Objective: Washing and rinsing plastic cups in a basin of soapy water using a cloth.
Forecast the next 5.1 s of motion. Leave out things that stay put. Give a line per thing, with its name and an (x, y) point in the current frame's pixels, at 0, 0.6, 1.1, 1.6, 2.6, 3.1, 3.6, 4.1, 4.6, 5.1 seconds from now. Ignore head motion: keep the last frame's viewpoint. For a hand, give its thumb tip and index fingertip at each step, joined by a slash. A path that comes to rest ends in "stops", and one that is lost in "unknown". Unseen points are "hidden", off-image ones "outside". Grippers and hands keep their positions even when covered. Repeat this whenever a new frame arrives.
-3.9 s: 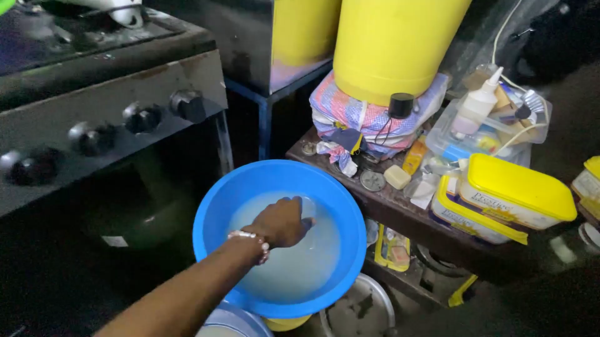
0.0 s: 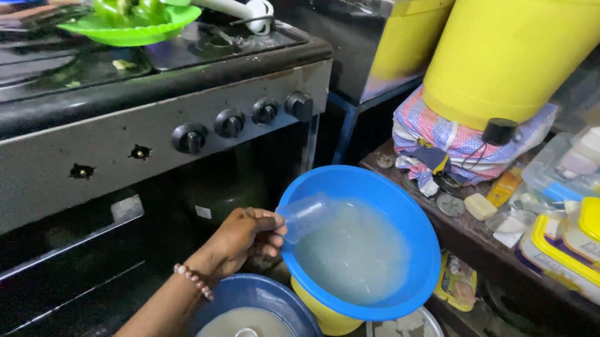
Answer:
clear plastic cup: (303, 217) (292, 226) (233, 259) (223, 290) (221, 289) (214, 287) (210, 275) (232, 267) (212, 286) (203, 297)
navy, yellow and beige cloth: hidden hidden (275, 269) (210, 281) (219, 267) (189, 259) (183, 255) (229, 265) (224, 263) (256, 306)
left hand: (278, 222)/(283, 228) (266, 233)/(269, 243) (216, 274)/(214, 270) (243, 303)/(221, 300) (227, 326)/(229, 304) (211, 282)/(205, 283) (201, 269)/(218, 253) (191, 257)/(225, 260) (197, 305)/(205, 309) (179, 298)/(208, 317)

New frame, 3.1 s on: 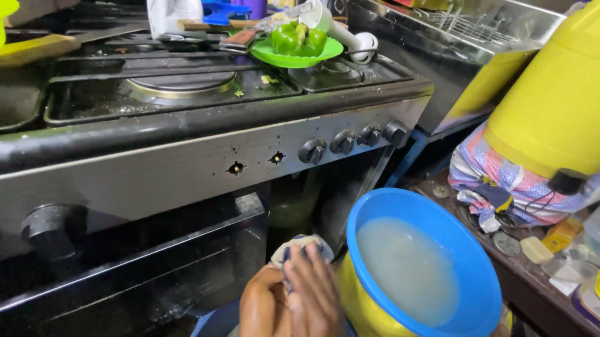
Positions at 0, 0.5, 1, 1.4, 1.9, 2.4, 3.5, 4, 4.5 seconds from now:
clear plastic cup: (292, 279) (297, 266) (322, 262) (320, 276) (320, 284) (313, 271) (292, 276) (285, 259) (289, 276)
navy, yellow and beige cloth: (301, 249) (316, 244) (317, 260) (328, 257) (333, 302) (337, 285) (285, 290) (276, 285) (285, 286)
left hand: (288, 273)/(284, 274) (291, 260)/(304, 248) (287, 248)/(318, 254) (315, 290)/(316, 295) (301, 281)/(322, 302) (325, 269)/(316, 253) (293, 244)/(286, 236) (269, 224)/(279, 236) (279, 233)/(285, 235)
right hand: (301, 289)/(291, 259) (300, 270)/(304, 272) (352, 239)/(320, 244) (333, 259)/(318, 248) (330, 258)/(335, 272) (355, 248)/(342, 247) (285, 328)/(268, 264) (285, 312)/(278, 288) (286, 323)/(286, 277)

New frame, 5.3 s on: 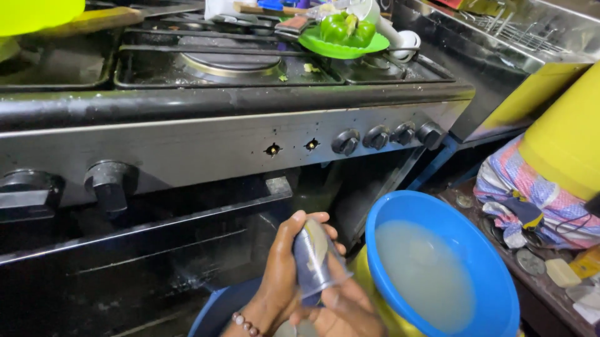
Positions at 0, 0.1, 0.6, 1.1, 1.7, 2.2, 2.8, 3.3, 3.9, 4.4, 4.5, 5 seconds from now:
clear plastic cup: (319, 259) (327, 257) (316, 270) (311, 272) (297, 270) (303, 276) (305, 283) (301, 282) (302, 287) (306, 293) (306, 293) (310, 286)
navy, yellow and beige cloth: (312, 257) (319, 259) (312, 273) (309, 274) (443, 290) (409, 288) (414, 291) (461, 262) (461, 258) (449, 260) (451, 262) (440, 253)
left hand: (302, 217)/(326, 223) (305, 216)/(323, 224) (303, 219)/(320, 225) (304, 228)/(304, 226) (290, 219)/(296, 227) (305, 225)/(308, 234) (308, 233)/(311, 237) (303, 234)/(306, 240) (306, 237)/(307, 242) (306, 236)/(305, 249) (303, 240)/(305, 251) (309, 253)/(308, 254)
right hand: (328, 288)/(311, 242) (318, 295)/(318, 244) (338, 290)/(310, 250) (319, 288)/(305, 254) (444, 273)/(449, 270) (406, 290)/(415, 269) (416, 301)/(425, 287) (463, 245)/(456, 244) (450, 242)/(451, 233) (440, 243)/(438, 257) (441, 240)/(439, 260) (442, 233)/(438, 235)

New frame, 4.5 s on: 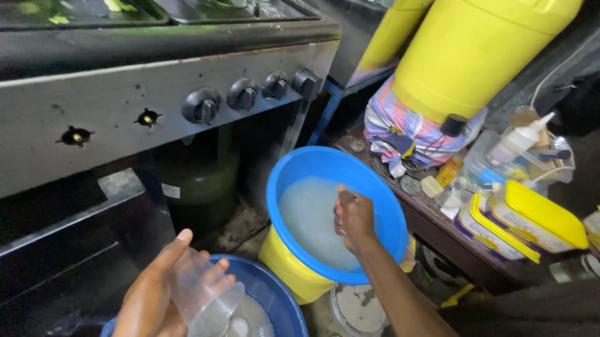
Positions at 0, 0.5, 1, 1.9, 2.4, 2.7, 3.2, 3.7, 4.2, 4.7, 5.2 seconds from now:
clear plastic cup: (204, 292) (207, 282) (202, 280) (192, 292) (184, 289) (188, 288) (187, 287) (190, 284) (199, 282) (215, 301) (230, 319)
navy, yellow and beige cloth: (349, 206) (339, 200) (345, 194) (334, 215) (331, 203) (342, 192) (344, 183) (352, 199) (334, 202) (253, 224) (251, 231)
left hand: (186, 235)/(195, 245) (197, 247)/(199, 247) (186, 243)/(195, 242) (182, 252)/(192, 251) (171, 251)/(186, 249) (174, 247)/(189, 251) (169, 252)/(183, 251) (176, 243)/(184, 248) (199, 255)/(202, 248) (237, 286)/(243, 252) (243, 324)/(250, 291)
right hand: (338, 187)/(339, 207) (337, 181)/(335, 184) (332, 191)/(331, 173) (332, 192)/(332, 215) (335, 186)/(328, 190) (338, 172)/(335, 178) (329, 181)/(328, 174) (342, 182)/(344, 200) (334, 182)/(327, 193) (246, 231)/(259, 221) (260, 204)/(263, 208)

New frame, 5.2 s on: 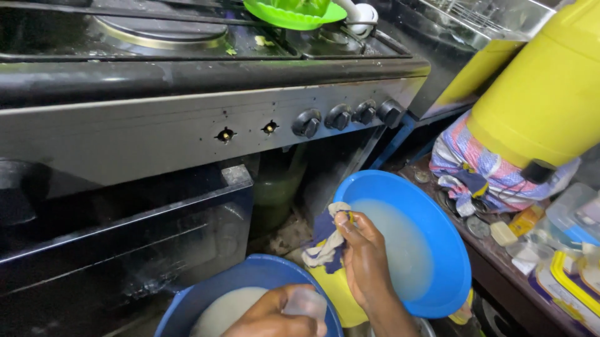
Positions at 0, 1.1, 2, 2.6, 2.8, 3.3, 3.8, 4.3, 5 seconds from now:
clear plastic cup: (305, 311) (237, 274) (262, 290) (271, 278) (266, 274) (271, 272) (275, 269) (252, 253) (270, 248)
navy, yellow and beige cloth: (326, 239) (307, 253) (334, 238) (324, 278) (330, 264) (337, 246) (336, 246) (307, 254) (272, 256)
left hand: (320, 318)/(321, 292) (233, 262)/(285, 214) (260, 289)/(318, 237) (276, 259)/(300, 232) (276, 254)/(294, 224) (283, 249)/(294, 222) (290, 250)/(300, 222) (264, 227)/(286, 198) (270, 221)/(276, 219)
right hand: (338, 215)/(340, 220) (329, 258)/(332, 250) (358, 210)/(329, 210) (321, 236)/(307, 243) (350, 216)/(348, 242) (366, 234)/(351, 215) (368, 216)/(359, 221) (326, 250)/(344, 256) (293, 273)/(294, 258)

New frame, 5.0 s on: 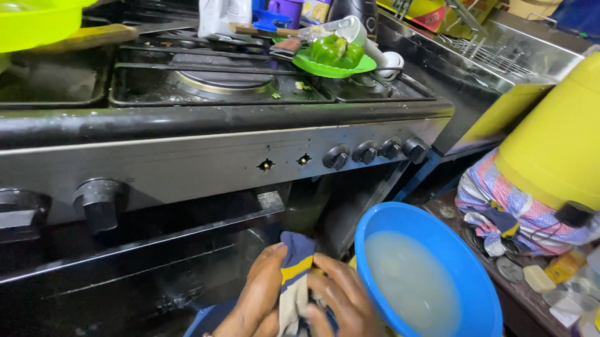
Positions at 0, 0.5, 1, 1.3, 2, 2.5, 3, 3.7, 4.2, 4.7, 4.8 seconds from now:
clear plastic cup: (294, 270) (303, 268) (286, 265) (295, 261) (305, 260) (296, 248) (305, 265) (316, 278) (312, 278) (305, 270) (307, 268)
navy, yellow and beige cloth: (295, 279) (312, 296) (313, 267) (303, 298) (314, 287) (331, 266) (306, 279) (310, 283) (309, 278) (314, 286) (317, 291)
left hand: (294, 245)/(300, 244) (290, 242)/(291, 235) (295, 235)/(278, 231) (290, 230)/(281, 226) (312, 233)/(298, 220) (299, 220)/(298, 229) (312, 238)/(299, 224) (300, 233)/(313, 234) (301, 231)/(310, 244) (285, 224)/(303, 239) (288, 224)/(303, 238)
right hand: (315, 298)/(316, 283) (309, 268)/(298, 259) (321, 274)/(312, 265) (302, 275)/(292, 268) (307, 272)/(303, 259) (324, 285)/(329, 283) (315, 285)/(308, 262) (314, 309)/(306, 288) (314, 306)/(298, 282) (307, 322)/(339, 288) (328, 317)/(348, 288)

